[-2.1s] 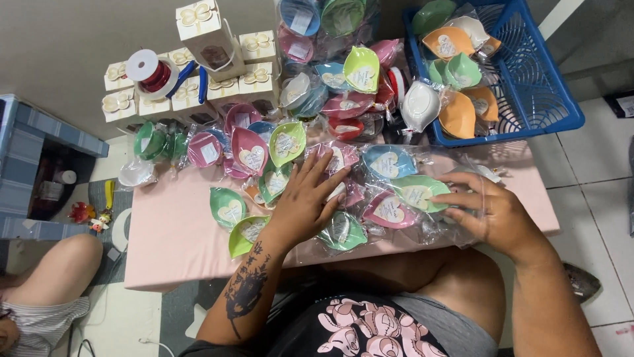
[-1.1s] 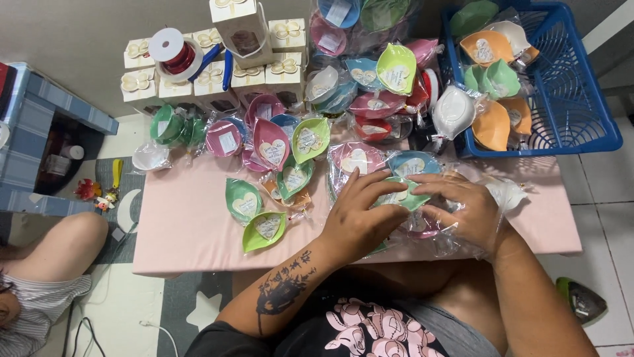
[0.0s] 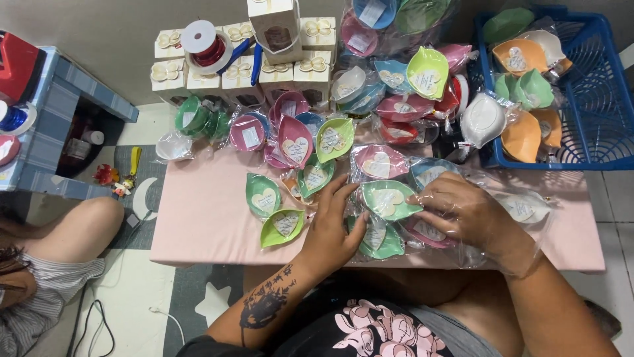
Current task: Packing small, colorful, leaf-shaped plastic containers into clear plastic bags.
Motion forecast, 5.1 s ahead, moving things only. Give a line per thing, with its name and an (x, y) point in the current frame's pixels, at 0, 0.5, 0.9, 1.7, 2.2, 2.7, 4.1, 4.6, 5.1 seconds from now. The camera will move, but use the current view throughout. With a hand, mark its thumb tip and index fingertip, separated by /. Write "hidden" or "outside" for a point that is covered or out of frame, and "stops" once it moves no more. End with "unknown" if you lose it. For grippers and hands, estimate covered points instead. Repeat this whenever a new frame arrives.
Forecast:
mint green leaf-shaped dish: (390, 199) (386, 200) (378, 196) (377, 195) hidden hidden (375, 196) stops
white leaf-shaped dish: (523, 207) (523, 207) (523, 207) (523, 207) (523, 207) (523, 207) (494, 234) (437, 222) (427, 227)
left hand: (364, 216)/(357, 184) (390, 226)/(391, 229) (393, 227)/(394, 228) (365, 207)/(365, 185) (394, 207)/(396, 170) (394, 206)/(395, 171) (405, 270)/(395, 256) (383, 262)/(378, 256) (390, 217)/(386, 209)
right hand: (415, 214)/(416, 203) (408, 216)/(413, 206) (401, 216)/(409, 208) (405, 220)/(401, 200) (410, 216)/(403, 202) (545, 213)/(542, 208) (532, 261)/(521, 244) (494, 251)/(460, 228) (476, 241)/(451, 234)

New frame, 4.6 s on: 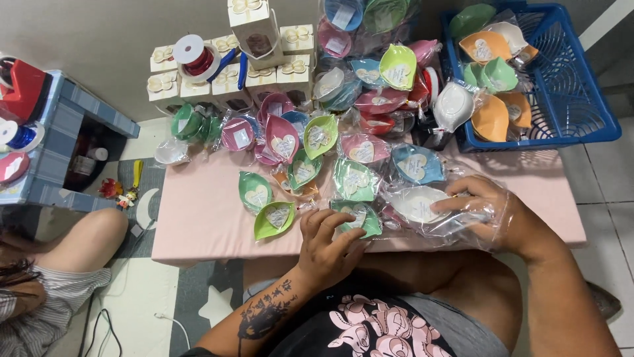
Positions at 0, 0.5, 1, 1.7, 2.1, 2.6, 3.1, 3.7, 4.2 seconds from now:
white leaf-shaped dish: (421, 204) (411, 209) (404, 204) (387, 213) (381, 220) (369, 221) (363, 222) (363, 216) (358, 216)
left hand: (367, 239)/(361, 233) (373, 198)/(368, 191) (419, 253)/(412, 227) (427, 236)/(433, 243) (390, 249)/(373, 214) (374, 243)/(350, 207) (377, 245)/(352, 205) (371, 237)/(343, 200) (368, 239)/(331, 205)
right hand: (473, 225)/(441, 206) (456, 217)/(432, 212) (431, 215)/(417, 197) (414, 225)/(402, 201) (423, 228)/(414, 209) (403, 231)/(400, 219) (395, 237)/(393, 228) (394, 230)/(388, 205) (395, 233)/(389, 222)

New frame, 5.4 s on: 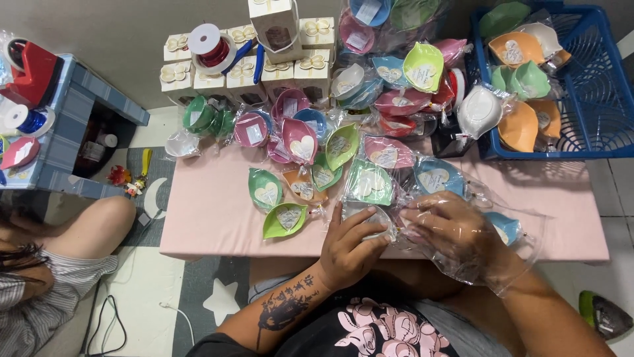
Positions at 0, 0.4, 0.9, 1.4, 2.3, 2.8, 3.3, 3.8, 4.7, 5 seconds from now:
left hand: (389, 243)/(389, 240) (388, 242)/(387, 240) (386, 242)/(383, 239) (387, 242)/(371, 223) (385, 255)/(383, 210) (417, 199)/(415, 158) (416, 198)/(413, 159) (416, 193)/(408, 155) (352, 288)/(360, 289) (357, 284)/(363, 278)
right hand: (409, 234)/(407, 219) (408, 212)/(406, 206) (416, 204)/(410, 193) (404, 239)/(390, 223) (405, 252)/(393, 236) (422, 248)/(417, 233) (439, 226)/(428, 193) (537, 249)/(521, 237) (441, 267)/(447, 229) (445, 250)/(438, 226)

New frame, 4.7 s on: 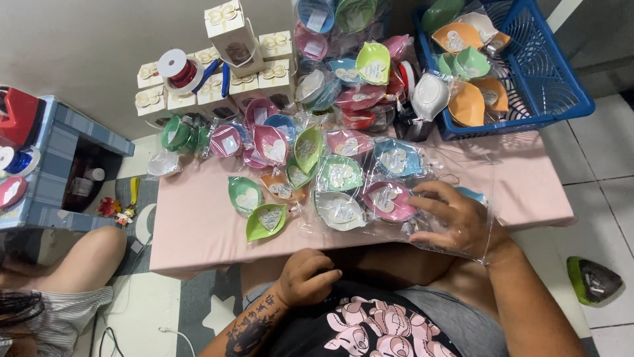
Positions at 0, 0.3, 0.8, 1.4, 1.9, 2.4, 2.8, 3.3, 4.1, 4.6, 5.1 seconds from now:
blue leaf-shaped dish: (469, 198) (469, 198) (469, 198) (469, 198) (469, 198) (463, 200) (458, 201) (469, 201) (434, 241) (420, 238) (420, 244)
pink leaf-shaped dish: (388, 200) (383, 194) (383, 193) (382, 191) (387, 191) (385, 187) (386, 193) stops
left hand: (331, 272)/(338, 272) (345, 275)/(351, 270) (370, 284)/(374, 277) (348, 228)/(352, 226) (348, 227)/(347, 231) (345, 226)/(348, 223) (364, 235)/(364, 230) (376, 234)/(383, 232) (382, 238)/(386, 239) (395, 252)/(391, 241) (417, 259)/(422, 253)
right hand: (412, 240)/(408, 201) (413, 224)/(402, 201) (408, 223)/(396, 199) (394, 225)/(380, 215) (395, 217)/(379, 211) (401, 217)/(391, 202) (470, 219)/(471, 184) (489, 219)/(487, 206) (466, 248)/(459, 238) (446, 242)/(444, 227) (439, 252)/(427, 240)

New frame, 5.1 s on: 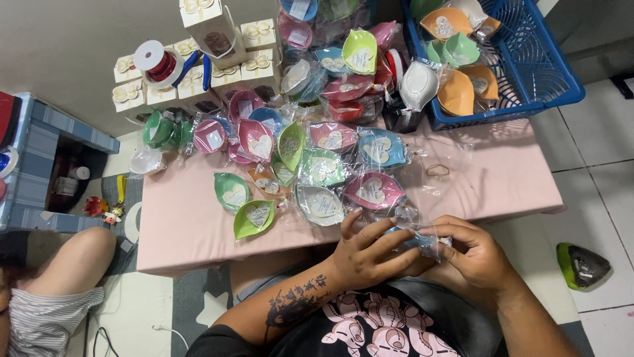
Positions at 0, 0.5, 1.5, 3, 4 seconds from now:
blue leaf-shaped dish: (413, 239) (405, 229) (387, 233) (443, 204) (388, 197)
left hand: (410, 255)/(415, 249) (429, 265)/(433, 261) (350, 236)/(346, 218) (361, 210)/(360, 203) (367, 215)/(373, 203)
right hand: (432, 247)/(421, 235) (438, 248)/(427, 236) (418, 254)/(407, 247) (469, 224)/(460, 222) (412, 211)/(413, 188)

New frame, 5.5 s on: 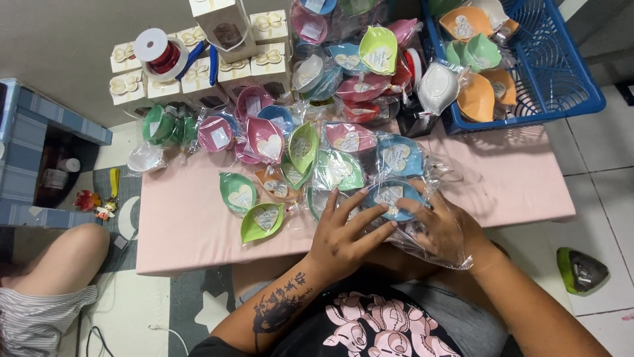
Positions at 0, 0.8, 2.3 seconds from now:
blue leaf-shaped dish: (392, 199) (396, 187) (401, 192)
large clear plastic bag: (392, 192) (389, 188) (408, 189)
left hand: (388, 232)/(395, 223) (388, 233)/(392, 225) (262, 169)/(257, 151)
right hand: (414, 232)/(401, 205) (398, 218)/(400, 192) (477, 203)/(476, 192)

